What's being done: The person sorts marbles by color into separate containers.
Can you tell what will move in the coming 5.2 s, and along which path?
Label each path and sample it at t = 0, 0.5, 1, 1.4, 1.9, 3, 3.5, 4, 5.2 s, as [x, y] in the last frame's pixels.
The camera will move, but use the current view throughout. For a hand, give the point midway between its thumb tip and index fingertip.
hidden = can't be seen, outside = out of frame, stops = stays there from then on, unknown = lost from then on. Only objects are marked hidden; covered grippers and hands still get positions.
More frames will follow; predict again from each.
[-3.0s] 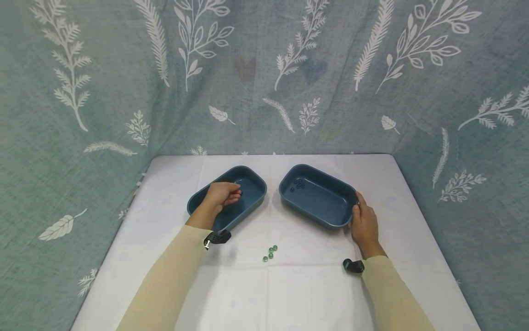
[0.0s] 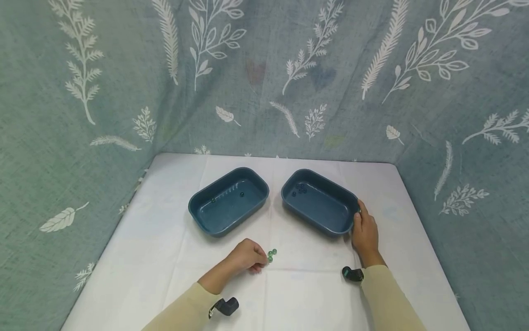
green glass marble: [265, 262] [262, 254] [252, 244] [248, 235] [246, 222] [232, 200] stops
left hand: [257, 260] [252, 250] [244, 239] [240, 230] [238, 218] [223, 197] stops

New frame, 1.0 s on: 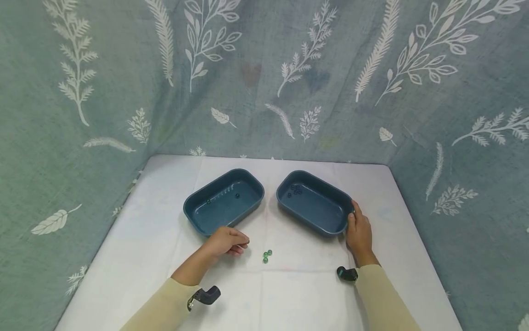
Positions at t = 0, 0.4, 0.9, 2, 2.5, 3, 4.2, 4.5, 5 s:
green glass marble: [247, 246] [244, 236] [241, 223] [228, 201] [230, 199] [226, 199] [227, 200] [228, 201] [232, 204]
left hand: [239, 240] [235, 231] [234, 219] [219, 199] stops

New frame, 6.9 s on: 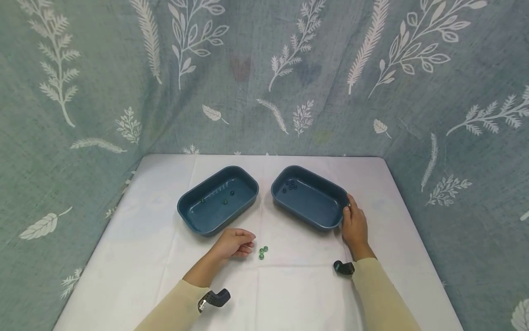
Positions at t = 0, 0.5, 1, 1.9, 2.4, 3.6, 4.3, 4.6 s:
green glass marble: [261, 251] [261, 251] [261, 251] [262, 251] [262, 252] [259, 250] [251, 238] [246, 229]
left hand: [245, 237] [250, 246] [254, 247] [255, 249] [254, 249] [250, 247] [243, 233] [237, 224]

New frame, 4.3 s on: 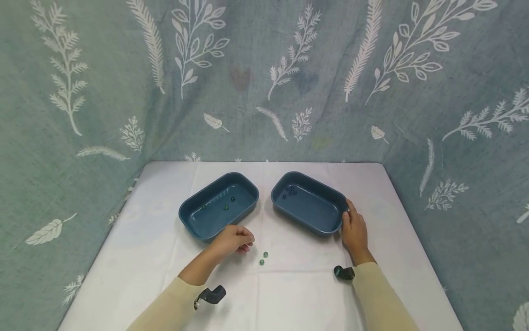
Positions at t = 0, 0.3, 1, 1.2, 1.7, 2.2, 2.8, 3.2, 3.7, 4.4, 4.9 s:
green glass marble: [251, 243] [246, 234] [228, 218] [225, 213] [220, 205] [218, 203] [222, 203] [223, 205] [222, 206] [217, 202] [212, 199]
left hand: [243, 238] [238, 229] [220, 212] [217, 209] [211, 202] [209, 200] [214, 201] [214, 202] [213, 202] [218, 199] [237, 213]

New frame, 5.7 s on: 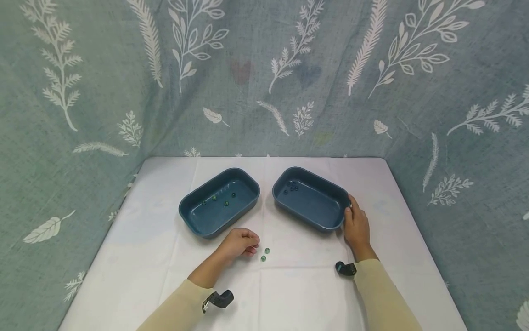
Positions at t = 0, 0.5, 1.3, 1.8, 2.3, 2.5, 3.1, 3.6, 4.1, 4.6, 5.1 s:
green glass marble: [264, 258] [264, 258] [264, 257] [266, 259] [266, 258] [265, 256] [256, 243] [243, 224] [234, 204] [229, 195] [226, 194]
left hand: [249, 239] [253, 247] [256, 256] [257, 258] [257, 257] [256, 256] [248, 240] [235, 220] [226, 202] [220, 193] [218, 191]

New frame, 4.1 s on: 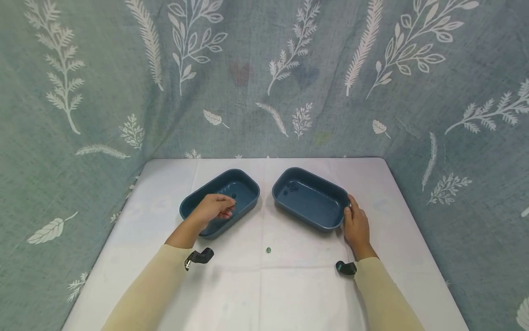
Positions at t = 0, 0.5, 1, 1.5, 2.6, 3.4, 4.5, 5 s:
green glass marble: [234, 204] [229, 195] [226, 194] [226, 196] [223, 202] hidden [205, 202] [205, 202]
left hand: [226, 203] [220, 194] [218, 192] [219, 194] [213, 197] [215, 194] [235, 206] [242, 221]

